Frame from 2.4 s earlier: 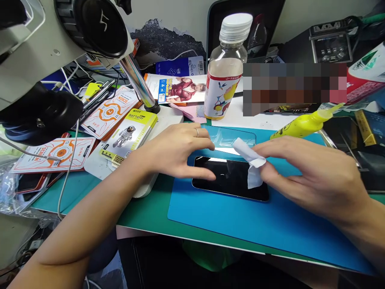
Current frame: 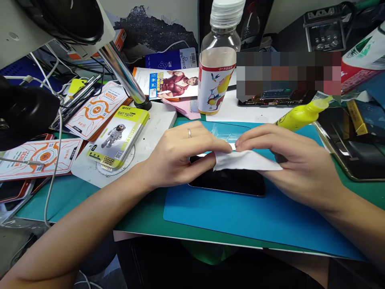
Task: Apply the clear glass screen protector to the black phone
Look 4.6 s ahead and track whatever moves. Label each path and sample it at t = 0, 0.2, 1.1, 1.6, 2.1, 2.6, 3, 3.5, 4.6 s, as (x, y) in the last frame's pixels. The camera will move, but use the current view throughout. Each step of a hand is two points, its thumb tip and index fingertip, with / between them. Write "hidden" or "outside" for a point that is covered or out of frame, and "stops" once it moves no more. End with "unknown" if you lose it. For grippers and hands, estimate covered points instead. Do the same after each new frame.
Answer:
white cleaning cloth: (245, 161) (254, 161) (240, 157) (253, 139) (222, 163) (215, 169) (217, 162) (217, 171) (211, 171)
left hand: (218, 152)/(232, 157) (216, 151)/(234, 158) (221, 157)/(225, 162) (214, 194)/(213, 152) (201, 199)/(199, 158) (202, 199)/(199, 158) (205, 201)/(199, 159) (204, 200)/(200, 159) (218, 183)/(197, 160)
right hand: (241, 157)/(236, 153) (248, 155)/(243, 152) (243, 162)/(238, 148) (251, 141)/(247, 143) (234, 173)/(223, 170) (234, 182)/(217, 178) (233, 184)/(214, 171) (228, 201)/(214, 173) (219, 213)/(204, 175)

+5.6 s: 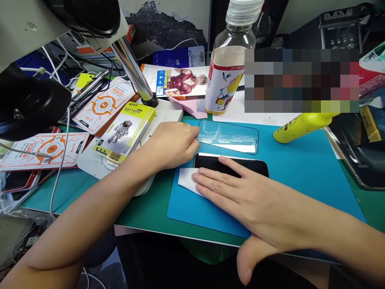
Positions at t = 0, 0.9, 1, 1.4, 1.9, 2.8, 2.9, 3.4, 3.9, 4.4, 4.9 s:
white cleaning cloth: (195, 181) (196, 172) (197, 171) (193, 176) (209, 167) (239, 172) (226, 164) (211, 171) (232, 183) (237, 167) (239, 163)
left hand: (193, 138)/(188, 144) (195, 140)/(188, 147) (195, 140)/(188, 147) (197, 140)/(189, 148) (196, 140)/(189, 148) (197, 141)/(189, 149) (197, 141)/(190, 149) (197, 141)/(191, 149) (200, 140)/(192, 149) (230, 167)/(220, 155) (224, 160)/(228, 162)
right hand: (230, 267)/(199, 177) (217, 242)/(198, 171) (215, 238)/(199, 170) (212, 240)/(195, 173) (227, 232)/(209, 175) (250, 216)/(229, 174) (241, 228)/(219, 175) (231, 238)/(208, 181) (229, 187)/(228, 172) (241, 167)/(231, 167) (234, 167)/(229, 156)

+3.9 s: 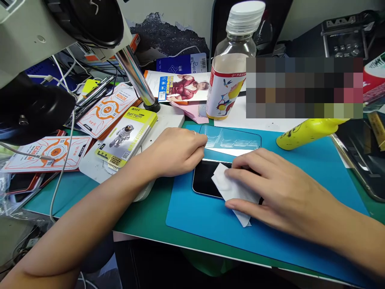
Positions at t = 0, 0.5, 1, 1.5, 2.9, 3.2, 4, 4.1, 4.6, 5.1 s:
white cleaning cloth: (233, 191) (238, 175) (240, 171) (233, 171) (227, 175) (220, 171) (223, 176) (227, 177) (228, 172) (255, 178)
left hand: (201, 146)/(192, 155) (230, 176)/(221, 162) (225, 168)/(228, 169) (234, 179)/(231, 178) (212, 172)/(198, 169) (199, 151)/(202, 149) (200, 150)/(202, 155) (201, 151)/(203, 156) stops
right hand: (230, 196)/(229, 180) (242, 175)/(232, 175) (235, 175)/(230, 163) (235, 180)/(235, 184) (241, 173)/(240, 169) (228, 239)/(212, 176) (229, 259)/(207, 184) (230, 257)/(208, 183) (216, 250)/(206, 175) (241, 252)/(235, 183)

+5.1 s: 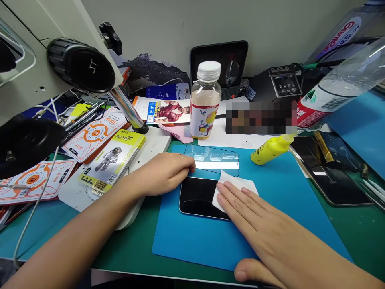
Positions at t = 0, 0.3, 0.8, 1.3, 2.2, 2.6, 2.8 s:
white cleaning cloth: (233, 193) (198, 187) (249, 201) (200, 189) (208, 197) (231, 194) (225, 188)
left hand: (186, 169)/(189, 175) (186, 168)/(189, 175) (187, 168)/(190, 174) (191, 167)/(192, 173) (192, 167)/(188, 175) (188, 163)/(177, 170) (188, 167)/(177, 173)
right hand: (226, 272)/(217, 198) (176, 279)/(179, 193) (234, 277)/(231, 203) (183, 282)/(181, 196) outside/(186, 203) (231, 283)/(210, 203) (230, 231)/(210, 197)

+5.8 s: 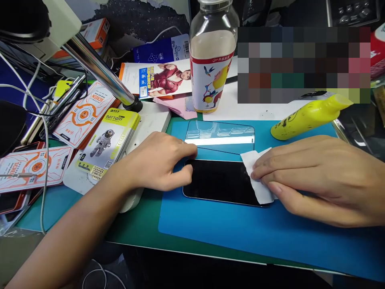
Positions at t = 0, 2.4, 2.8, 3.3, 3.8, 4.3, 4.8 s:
white cleaning cloth: (260, 174) hidden hidden hidden hidden hidden (218, 174)
left hand: (188, 164)/(187, 164) (184, 173)/(188, 171) (183, 173)/(188, 170) (184, 171)/(194, 166) (187, 172)/(193, 167) (185, 168)/(192, 168) (184, 152)/(188, 158)

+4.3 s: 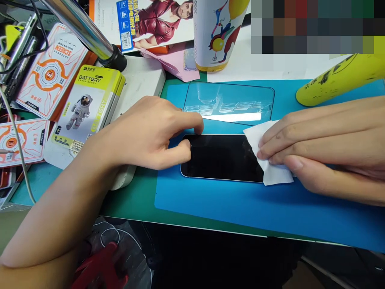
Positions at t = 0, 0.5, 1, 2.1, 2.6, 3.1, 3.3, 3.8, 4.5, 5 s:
white cleaning cloth: hidden (226, 148) (204, 159) (218, 163) (231, 160) (240, 164) (249, 167) (257, 163) (225, 159) (230, 159)
left hand: (185, 140)/(193, 142) (184, 121)/(188, 130) (184, 122)/(187, 131) (180, 120)/(189, 121) (189, 116)/(197, 119) (224, 164)/(229, 151) (242, 212)/(262, 155) (257, 226)/(272, 152) (237, 214)/(238, 160) (232, 219)/(241, 158)

